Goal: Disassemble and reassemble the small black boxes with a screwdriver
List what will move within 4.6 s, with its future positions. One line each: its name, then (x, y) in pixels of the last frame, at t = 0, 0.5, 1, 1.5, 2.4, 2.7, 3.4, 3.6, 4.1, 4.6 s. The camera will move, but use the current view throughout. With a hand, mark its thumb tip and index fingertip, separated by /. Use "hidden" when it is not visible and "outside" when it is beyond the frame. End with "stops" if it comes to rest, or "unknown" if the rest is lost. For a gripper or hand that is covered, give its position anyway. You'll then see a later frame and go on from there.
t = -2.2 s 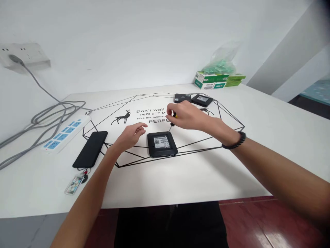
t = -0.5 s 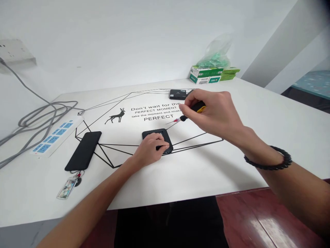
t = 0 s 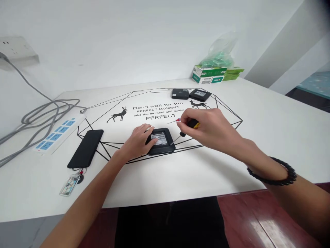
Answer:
black and yellow screwdriver: (186, 131) (180, 132) (171, 131) (172, 131) (173, 130) (175, 130) (174, 130) (173, 128) (186, 120) (181, 140)
left hand: (155, 139)/(157, 131) (156, 139)/(158, 134) (156, 139)/(157, 135) (157, 139)/(156, 132) (160, 156)/(156, 125) (160, 156)/(154, 122) (160, 155)/(157, 129) (160, 155)/(158, 131) (159, 155)/(155, 128) (159, 141)/(155, 127)
right hand: (180, 123)/(184, 128) (176, 124)/(180, 129) (171, 131)/(169, 132) (173, 130)/(170, 130) (172, 131)/(167, 128) (173, 130)/(173, 129) (171, 133)/(164, 126) (168, 130)/(169, 126) (174, 113)/(182, 115) (179, 139)/(181, 137)

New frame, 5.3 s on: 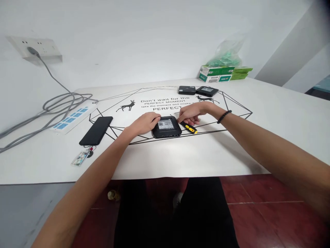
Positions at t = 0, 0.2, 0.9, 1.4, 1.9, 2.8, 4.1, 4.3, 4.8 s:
small screwdriver with clear purple and red handle: (186, 110) (186, 110) (186, 110) (186, 110) (186, 110) (186, 110) hidden hidden (195, 116)
left hand: (161, 118)/(161, 124) (160, 118)/(161, 124) (161, 123)/(161, 121) (161, 119)/(162, 124) (161, 119)/(161, 123) (161, 119)/(161, 123) (160, 118)/(156, 126) stops
right hand: (176, 126)/(187, 125) (175, 124)/(186, 124) (176, 123)/(187, 123) (177, 123)/(187, 125) (178, 122)/(188, 124) (176, 117)/(176, 118) (187, 113)/(184, 110) (189, 114)/(188, 112) (191, 113)/(189, 110)

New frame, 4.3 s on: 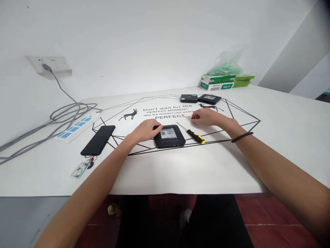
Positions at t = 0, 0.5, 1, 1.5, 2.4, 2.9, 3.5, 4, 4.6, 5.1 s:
small screwdriver with clear purple and red handle: hidden (200, 124) (203, 128) (203, 125) (201, 121) (208, 131) (209, 125) (213, 122) (209, 114) (201, 119)
right hand: (193, 122)/(193, 120) (195, 121)/(193, 118) (198, 116)/(200, 113) unknown

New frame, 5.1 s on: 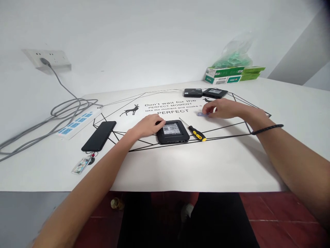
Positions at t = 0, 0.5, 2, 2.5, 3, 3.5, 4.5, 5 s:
black and yellow screwdriver: (194, 132) (194, 132) (194, 132) (194, 132) (194, 132) (195, 133) (201, 108) (184, 104)
small screwdriver with clear purple and red handle: (205, 114) (211, 114) (222, 117) (212, 129) (207, 122) (198, 109) stops
left hand: (165, 122)/(160, 130) (166, 121)/(159, 129) (166, 122)/(160, 130) (165, 122)/(161, 129) (165, 122)/(161, 129) (170, 123)/(170, 126) (168, 123)/(167, 129) (169, 123)/(167, 129)
right hand: (209, 117)/(206, 116) (205, 111)/(208, 110) (217, 119)/(214, 118) (208, 111)/(215, 110) unknown

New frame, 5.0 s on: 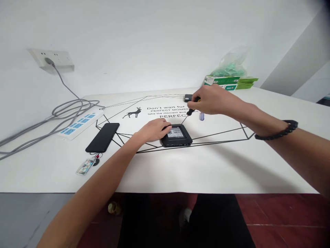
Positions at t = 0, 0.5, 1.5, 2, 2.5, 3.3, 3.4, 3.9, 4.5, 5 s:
black and yellow screwdriver: (191, 109) (189, 108) (186, 105) (189, 106) (184, 107) (173, 109) (176, 109) (174, 115) (166, 114) (171, 114)
left hand: (173, 127)/(170, 132) (183, 143)/(177, 131) (169, 149)/(168, 128) (169, 149)/(168, 127) (171, 149)/(169, 129) (162, 130)/(159, 132) (157, 130)/(156, 131) (170, 143)/(168, 123) (175, 143)/(170, 124) (175, 144)/(171, 124)

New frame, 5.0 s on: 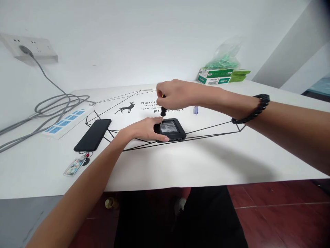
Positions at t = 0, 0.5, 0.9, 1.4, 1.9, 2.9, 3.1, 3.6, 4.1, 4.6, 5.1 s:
black and yellow screwdriver: (163, 108) (162, 108) (164, 108) (179, 97) (193, 107) (183, 109) (184, 109) (188, 108) (191, 108) (205, 98) (198, 135)
left hand: (168, 139)/(164, 119) (168, 140)/(164, 119) (164, 140)/(162, 120) (156, 125)/(154, 128) (166, 125)/(164, 115) (175, 136)/(170, 120) (175, 137)/(170, 119) (175, 137)/(170, 120) (175, 132)/(175, 124) (175, 131)/(169, 112) (178, 137)/(173, 120)
right hand: (156, 106)/(157, 99) (157, 111)/(157, 101) (157, 110)/(159, 105) (176, 94)/(178, 94) (187, 103)/(190, 104) (175, 108)/(177, 100) (175, 106)/(178, 103) (179, 106)/(179, 101) (182, 108)/(183, 102) (197, 100)/(201, 104) (191, 107)/(199, 114)

